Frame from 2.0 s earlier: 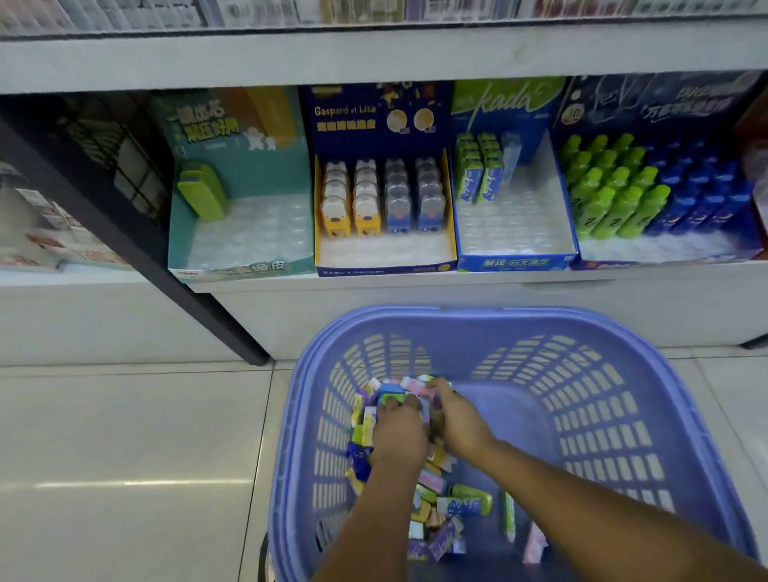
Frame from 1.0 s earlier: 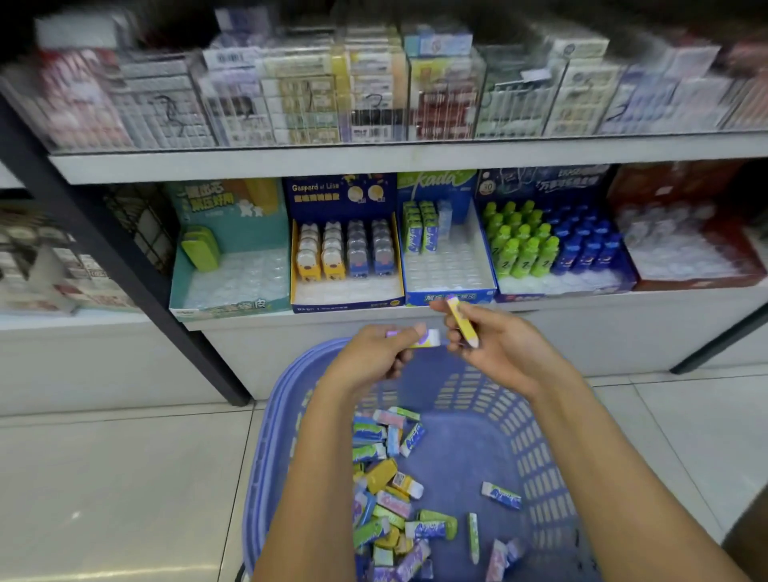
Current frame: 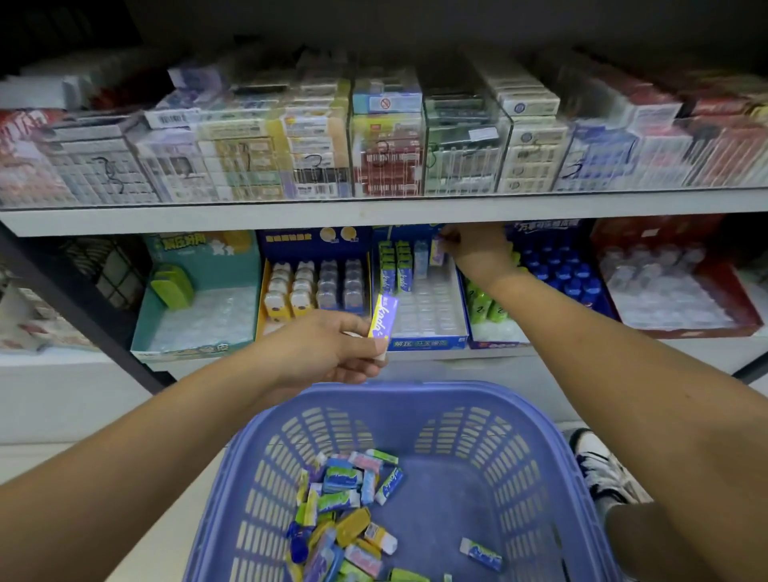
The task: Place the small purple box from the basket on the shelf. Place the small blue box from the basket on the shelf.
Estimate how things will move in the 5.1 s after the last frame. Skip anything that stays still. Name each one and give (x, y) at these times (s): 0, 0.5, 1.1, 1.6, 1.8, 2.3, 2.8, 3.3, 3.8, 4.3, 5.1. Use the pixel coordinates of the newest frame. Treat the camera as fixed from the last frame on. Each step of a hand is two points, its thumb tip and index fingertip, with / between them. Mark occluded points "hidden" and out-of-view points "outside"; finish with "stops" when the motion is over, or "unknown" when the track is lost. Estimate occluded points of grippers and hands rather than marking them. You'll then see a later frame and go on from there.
purple and yellow boxed eraser: (383, 322) (398, 308) (391, 297) (405, 280) (433, 251) (438, 260) stops
blue and green boxed eraser: (481, 553) (481, 553) (481, 553) (481, 553) (481, 553) (481, 553) (481, 553) (481, 553) (461, 534) (433, 456) (398, 277)
blue and green boxed eraser: outside outside outside outside outside outside outside outside outside (412, 541) (338, 357)
left hand: (387, 344)/(387, 349) (398, 327)/(400, 329) (393, 313)/(396, 313) (402, 298)/(401, 294) (417, 330)/(413, 297) (413, 358)/(421, 314) (427, 365)/(429, 349) outside/(351, 548) outside/(392, 558) (401, 554)/(391, 544) (346, 360)/(345, 362)
right hand: (444, 239)/(442, 243) (444, 232)/(444, 237) (447, 245)/(444, 253) (406, 268)/(404, 262) (442, 245)/(436, 242) (441, 245)/(441, 243) (425, 283)/(427, 281) (473, 554)/(479, 531) (464, 547)/(469, 538) (442, 451)/(428, 456) (402, 270)/(404, 261)

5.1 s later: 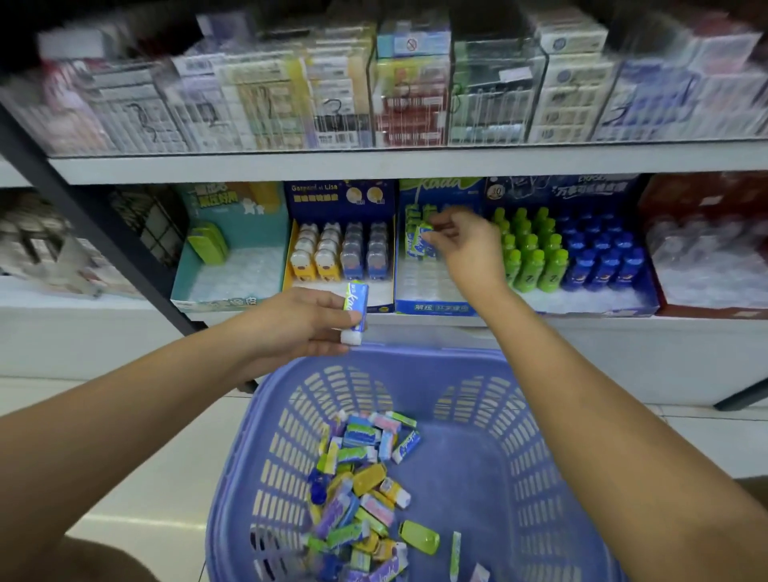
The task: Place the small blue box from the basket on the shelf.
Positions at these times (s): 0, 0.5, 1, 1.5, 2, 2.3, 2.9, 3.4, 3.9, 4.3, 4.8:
blue and green boxed eraser: (355, 312) (378, 288) (420, 235) (430, 250) (431, 250) (431, 250) (431, 250) (431, 250) (431, 250) hidden hidden
blue and green boxed eraser: (407, 445) (407, 445) (407, 445) (407, 445) (407, 445) (407, 445) (411, 466) (410, 437) (451, 247) (415, 249) (410, 257)
blue and green boxed eraser: (356, 455) (356, 455) (356, 455) (356, 455) (356, 455) (356, 455) (356, 455) (378, 408) (407, 342) (365, 318) (391, 283)
left hand: (363, 316)/(362, 318) (378, 298)/(378, 287) (403, 270)/(405, 248) (410, 331)/(427, 280) (370, 403)/(367, 408) (350, 494)/(361, 464) (351, 458)/(352, 438) (355, 447)/(350, 450) (416, 337)/(399, 347) (384, 321)/(358, 320) (397, 297)/(388, 290)
right hand: (426, 233)/(429, 224) (414, 241)/(414, 236) (423, 229)/(428, 217) (432, 243)/(431, 235) (382, 347)/(400, 353) (416, 485)/(416, 461) (422, 449)/(415, 439) (409, 438)/(401, 433) (453, 247)/(456, 230) (422, 252)/(421, 240) (415, 251)/(413, 240)

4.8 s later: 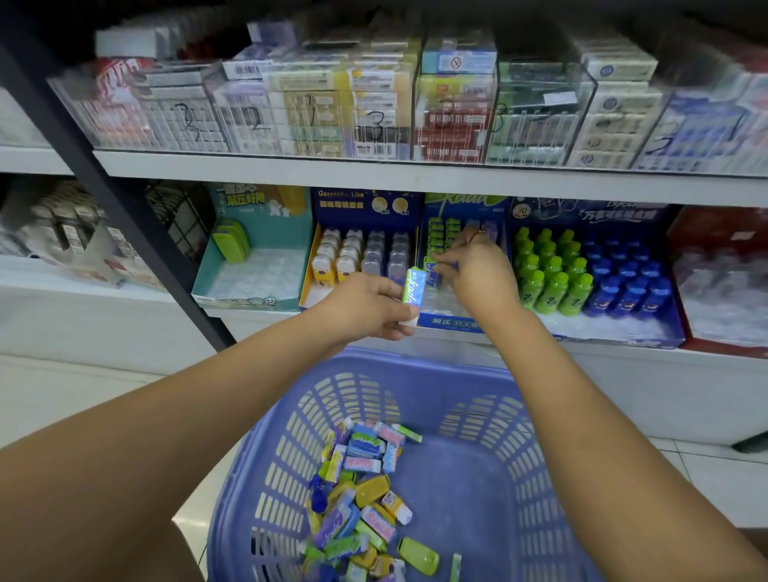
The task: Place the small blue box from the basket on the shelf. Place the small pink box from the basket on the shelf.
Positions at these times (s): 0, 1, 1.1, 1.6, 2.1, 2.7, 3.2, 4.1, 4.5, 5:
blue and green boxed eraser: (413, 295) (451, 273) stops
pink and blue boxed eraser: outside outside outside outside outside (464, 527) (455, 392) (504, 249) (480, 240) (472, 244)
pink and blue boxed eraser: (378, 523) (378, 523) (378, 523) (378, 523) (378, 523) (402, 465) (429, 401) (400, 264) (397, 275) (408, 293)
left hand: (417, 309)/(410, 301) (429, 350)/(445, 296) (429, 351)/(444, 298) (370, 449)/(375, 436) (365, 516)/(382, 498) (408, 505)/(392, 499) (435, 387)/(454, 408) (422, 277)/(418, 287) (408, 263)/(426, 284) (417, 302)/(434, 300)
right hand: (436, 264)/(435, 253) (455, 266)/(457, 255) (454, 268)/(453, 255) (435, 466)/(440, 452) outside (474, 528)/(454, 514) (456, 400)/(444, 394) (514, 240)/(513, 231) (483, 229)/(479, 221) (476, 240)/(473, 233)

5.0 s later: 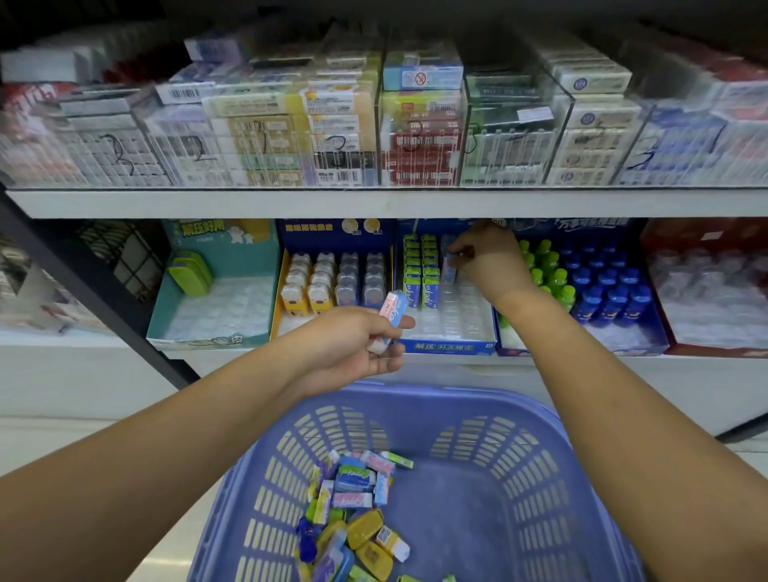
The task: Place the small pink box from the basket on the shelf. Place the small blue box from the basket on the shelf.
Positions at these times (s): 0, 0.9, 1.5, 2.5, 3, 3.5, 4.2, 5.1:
pink and blue boxed eraser: (388, 322) (450, 264) (450, 272) stops
green boxed eraser: outside outside outside outside (441, 539) (462, 305) (414, 296) (412, 301)
blue and green boxed eraser: hidden hidden hidden hidden (397, 514) (377, 375) (384, 350) (447, 287)
left hand: (398, 331)/(415, 327) (427, 380)/(439, 321) (412, 374)/(422, 337) outside/(340, 573) (389, 514)/(369, 532) (392, 372)/(367, 372) (390, 357)/(388, 357) (410, 365)/(422, 319)
right hand: (454, 256)/(450, 248) (459, 258)/(455, 250) (460, 282)/(460, 257) outside/(431, 545) (431, 519)/(423, 507) (463, 293)/(463, 281) (413, 288)/(413, 278) (448, 282)/(448, 270)

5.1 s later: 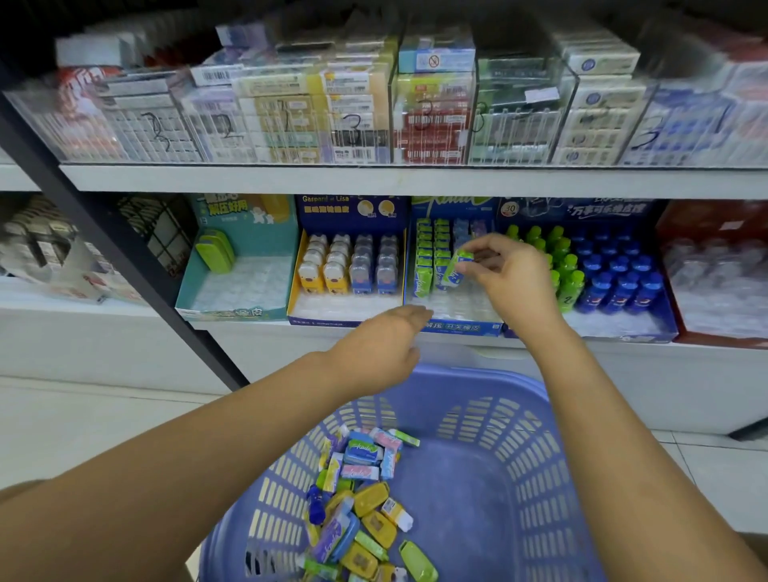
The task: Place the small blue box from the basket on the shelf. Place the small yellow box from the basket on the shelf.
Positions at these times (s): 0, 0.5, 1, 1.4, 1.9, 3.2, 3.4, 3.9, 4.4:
blue and green boxed eraser: (456, 269) (441, 278) stops
yellow and white boxed eraser: (397, 515) (397, 515) (397, 515) (397, 515) (395, 510) (405, 345) (386, 280) (316, 273) (305, 285)
rounded yellow eraser case: hidden hidden hidden hidden hidden (372, 387) (323, 353) (253, 308) (242, 321)
left hand: (418, 341)/(431, 299) (417, 346)/(435, 299) (419, 346)/(434, 303) (348, 443)/(353, 440) (345, 533)/(351, 505) (386, 367)/(395, 382) (339, 335)/(346, 353) (252, 286)/(278, 307) (243, 309)/(257, 320)
right hand: (457, 263)/(458, 251) (439, 272)/(440, 263) (442, 275)/(443, 265) (393, 457)/(405, 450) (395, 521)/(404, 499) (399, 349)/(399, 338) (375, 290)/(374, 286) (314, 273)/(324, 249) (302, 276)/(313, 270)

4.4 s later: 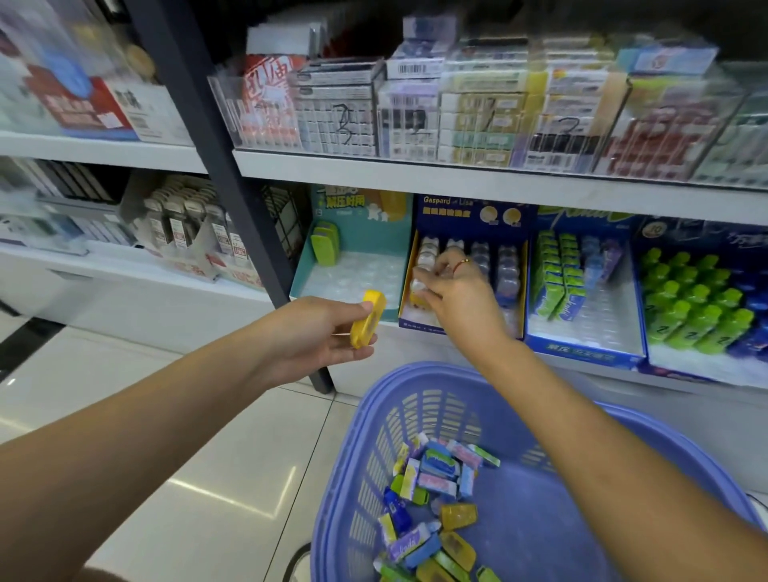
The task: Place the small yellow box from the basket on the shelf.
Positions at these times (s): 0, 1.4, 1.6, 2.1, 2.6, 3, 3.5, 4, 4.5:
rounded yellow eraser case: (366, 319) (372, 240) stops
rounded yellow eraser case: (457, 550) (457, 550) (457, 550) (457, 550) (457, 550) (454, 543) (506, 514) (503, 449) (422, 290)
rounded yellow eraser case: (458, 516) (458, 516) (458, 516) (458, 516) (458, 516) (458, 516) (468, 524) (460, 480) (333, 321)
left hand: (372, 308)/(379, 320) (370, 330)/(365, 292) (369, 330)/(364, 299) (376, 320)/(378, 307) (454, 489)/(453, 471) (431, 516)/(435, 492) (456, 521)/(441, 503) (450, 467)/(445, 467) (336, 316)/(337, 314)
right hand: (419, 279)/(427, 274) (371, 221)/(375, 239) (377, 236)/(381, 244) (389, 261)/(387, 252) (476, 542)/(479, 533) (459, 568)/(466, 559) (523, 528)/(516, 517) (508, 441)/(497, 427) (423, 293)/(417, 256)

